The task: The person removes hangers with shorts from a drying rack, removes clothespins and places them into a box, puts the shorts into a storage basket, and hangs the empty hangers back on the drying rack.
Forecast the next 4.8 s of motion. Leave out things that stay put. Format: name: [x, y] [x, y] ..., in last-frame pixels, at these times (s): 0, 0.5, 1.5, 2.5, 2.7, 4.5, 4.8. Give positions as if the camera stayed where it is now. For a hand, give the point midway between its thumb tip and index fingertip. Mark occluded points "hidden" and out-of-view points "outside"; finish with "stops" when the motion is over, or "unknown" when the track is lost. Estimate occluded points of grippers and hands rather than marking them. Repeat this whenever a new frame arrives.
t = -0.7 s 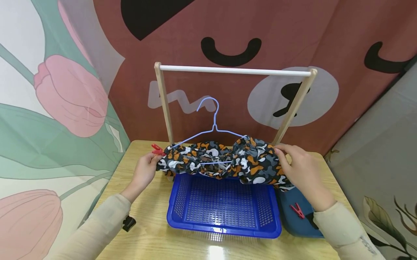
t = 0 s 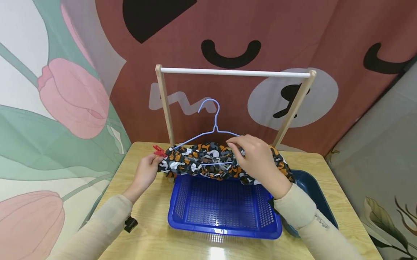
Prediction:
right hand: [230, 144] [205, 142] [163, 149] [157, 154] [157, 154] [160, 152] [152, 153]

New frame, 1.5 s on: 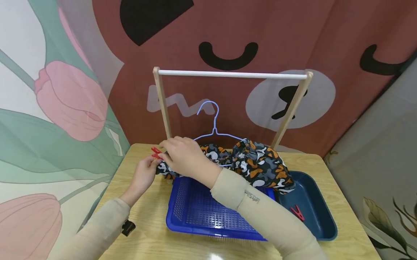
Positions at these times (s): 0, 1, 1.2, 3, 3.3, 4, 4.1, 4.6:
red clothespin: [156, 153] [153, 154] [153, 153] hidden hidden [151, 156] [153, 156] [169, 160]
right hand: [161, 151] [155, 156] [155, 156] [158, 154] [149, 155] [152, 153] [153, 154] [166, 158]

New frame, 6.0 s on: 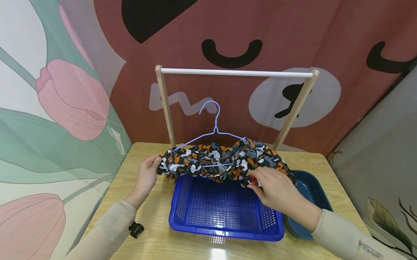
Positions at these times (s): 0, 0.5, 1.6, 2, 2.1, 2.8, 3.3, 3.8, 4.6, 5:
red clothespin: [254, 181] [274, 189] hidden hidden hidden hidden [302, 226] stops
right hand: [249, 181] [270, 186] [310, 210] [305, 216] [305, 217] [302, 222] [307, 215] [306, 189] [284, 155] [269, 147]

